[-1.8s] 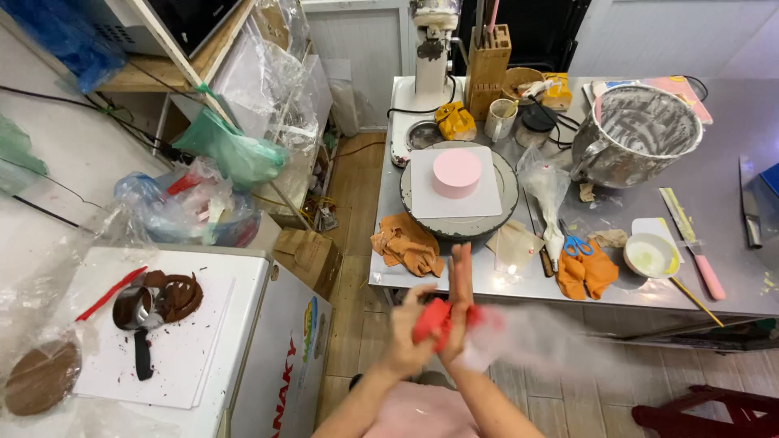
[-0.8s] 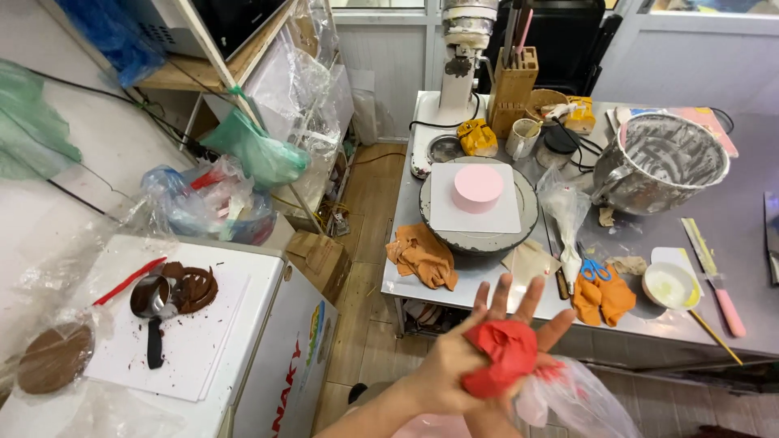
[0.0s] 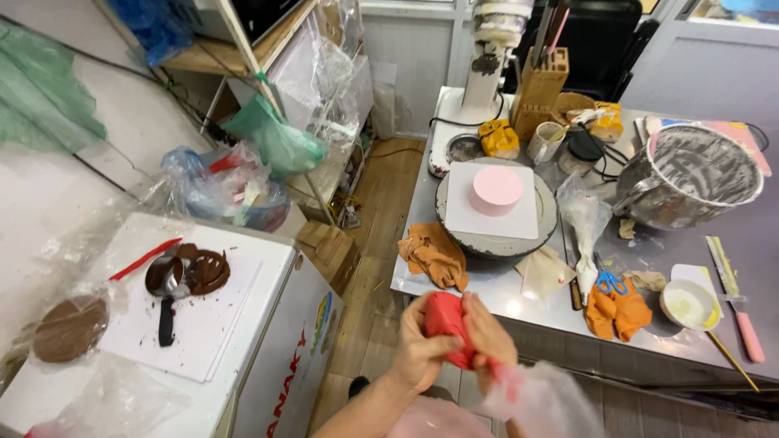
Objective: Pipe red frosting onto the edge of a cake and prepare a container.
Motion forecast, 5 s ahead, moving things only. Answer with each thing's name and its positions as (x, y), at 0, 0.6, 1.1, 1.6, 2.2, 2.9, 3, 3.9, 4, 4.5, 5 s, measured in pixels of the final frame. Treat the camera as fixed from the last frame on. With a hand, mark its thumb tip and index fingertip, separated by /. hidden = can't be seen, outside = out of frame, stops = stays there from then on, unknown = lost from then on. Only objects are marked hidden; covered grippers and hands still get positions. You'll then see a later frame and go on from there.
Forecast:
red frosting piping bag: (469, 343) (504, 348) (513, 345) (518, 347) (512, 345) (530, 336) (521, 335) (522, 335) (517, 343) (514, 323) (428, 344)
left hand: (467, 344)/(462, 305) (480, 354)/(496, 340) (490, 378)/(514, 337) (501, 379)/(519, 341) (511, 378)/(501, 339) (512, 384)/(514, 354) (521, 393)/(508, 341) (524, 379)/(528, 328) (517, 385)/(505, 347) (441, 335)/(433, 278) (504, 369)/(496, 372)
right hand: (479, 352)/(463, 309) (497, 348)/(529, 298) (516, 339)/(514, 295) (538, 344)/(531, 297) (527, 341)/(506, 303) (530, 335)/(519, 292) (531, 333)/(519, 289) (538, 346)/(535, 296) (546, 344)/(539, 295) (521, 304)/(499, 318) (420, 321)/(399, 310)

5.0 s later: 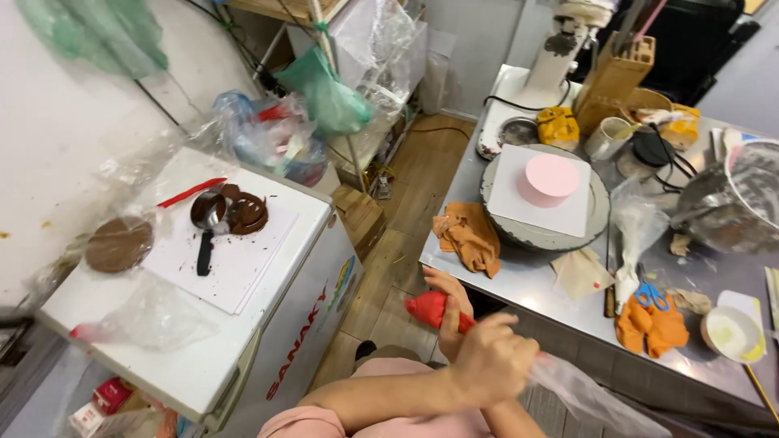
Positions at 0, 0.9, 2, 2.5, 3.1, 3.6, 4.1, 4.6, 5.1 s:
red frosting piping bag: (453, 319) (551, 309) (300, 320) (285, 322) (225, 324) (206, 316) (229, 302) (229, 308) (210, 307)
clear piping bag with metal nozzle: (144, 320) (144, 320) (144, 320) (169, 331) (214, 338) (209, 339) (241, 328) (240, 333) (217, 337)
left hand: (527, 358)/(518, 359) (502, 307)/(493, 297) (275, 306)/(277, 310) (208, 335)/(177, 317) (200, 364)/(166, 344) (177, 317)/(151, 305) (189, 312)/(182, 304) (167, 319)/(172, 309) (205, 313)/(208, 305)
right hand: (449, 296)/(429, 282) (583, 283)/(546, 306) (304, 330)/(296, 303) (271, 329)/(274, 319) (203, 312)/(216, 309) (273, 376)/(268, 361) (300, 348)/(297, 334) (286, 317)/(281, 311) (203, 344)/(200, 324)

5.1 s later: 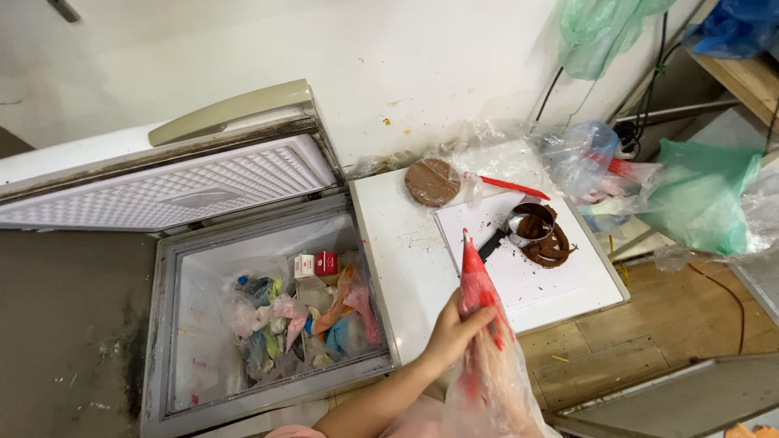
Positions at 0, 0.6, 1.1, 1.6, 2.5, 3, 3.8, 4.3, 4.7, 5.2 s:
red frosting piping bag: (482, 298) (554, 353) outside outside outside outside outside outside outside outside
clear piping bag with metal nozzle: (489, 341) (587, 378) outside outside outside outside outside hidden outside outside
left hand: (488, 307)/(484, 296) (539, 325)/(548, 314) outside outside outside outside outside outside outside outside
right hand: (451, 316)/(453, 294) (585, 412)/(583, 385) outside outside outside outside outside outside outside outside

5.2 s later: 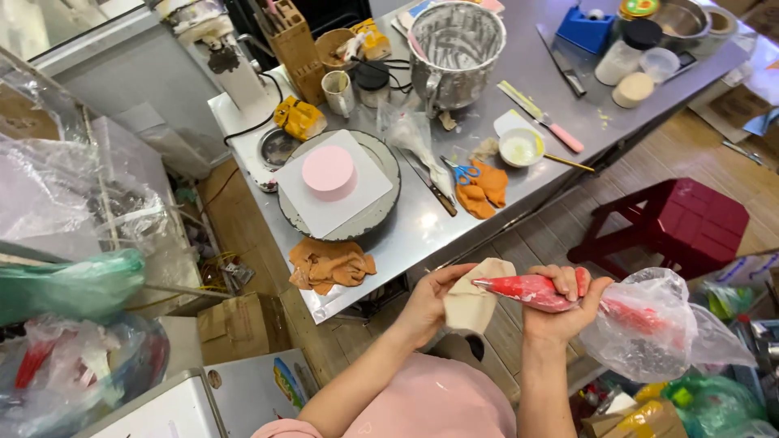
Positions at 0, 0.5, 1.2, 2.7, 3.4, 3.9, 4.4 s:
red frosting piping bag: (566, 298) (633, 345) (736, 386) (581, 348) hidden hidden hidden
clear piping bag with metal nozzle: (627, 319) (690, 375) outside (626, 361) hidden hidden hidden
beige paper napkin: (475, 298) (538, 331) (617, 371) (428, 187) stops
small clear plastic sheet: hidden hidden hidden hidden (419, 284) (433, 299) (462, 210)
left hand: (471, 300)/(481, 270) (541, 327)/(547, 312) (608, 351)/(605, 348) (427, 344)/(417, 344) (420, 288)/(396, 287) (436, 306)/(427, 305) (444, 223)/(445, 218)
right hand: (616, 281)/(580, 298) (678, 327)/(639, 340) outside/(733, 388) (616, 339)/(598, 349) unknown

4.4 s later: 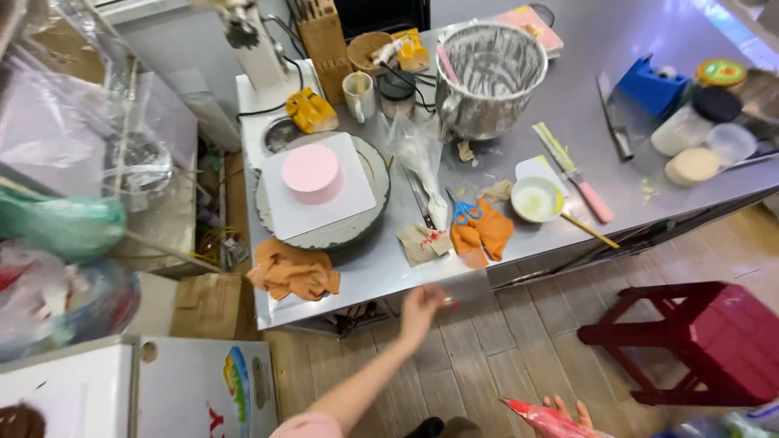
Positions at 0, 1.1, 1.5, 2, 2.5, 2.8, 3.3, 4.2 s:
red frosting piping bag: hidden (428, 176) (414, 160) (398, 149) (394, 152) (393, 152) (399, 153) (406, 150)
clear piping bag with metal nozzle: hidden (479, 174) (454, 144) (429, 130) (426, 133) (425, 132) (431, 135) (439, 132)
round cake turntable: (329, 234) (367, 259) (369, 258) (377, 260) stops
pink cake on white square board: (313, 176) (339, 203) (346, 209) stops
left hand: (440, 301)/(442, 296) (267, 257)/(291, 269) (274, 272)/(313, 281) (278, 274)/(313, 285) (280, 274)/(319, 284) (285, 274)/(318, 286) stops

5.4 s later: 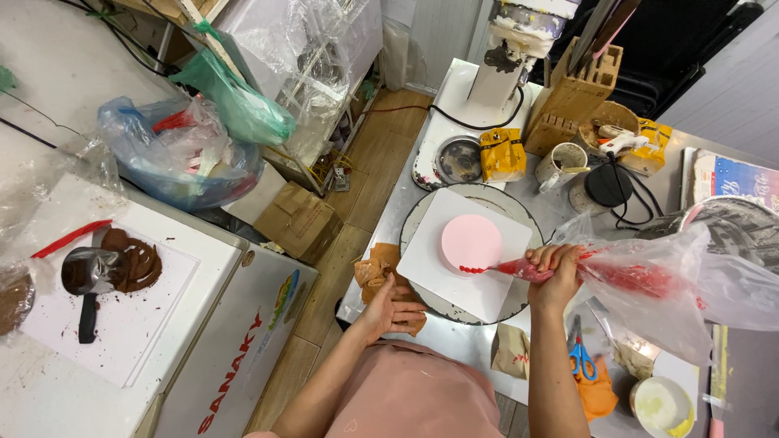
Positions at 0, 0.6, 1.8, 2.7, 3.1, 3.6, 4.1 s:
round cake turntable: (463, 313) (460, 311) (479, 308) (474, 308) (472, 308) stops

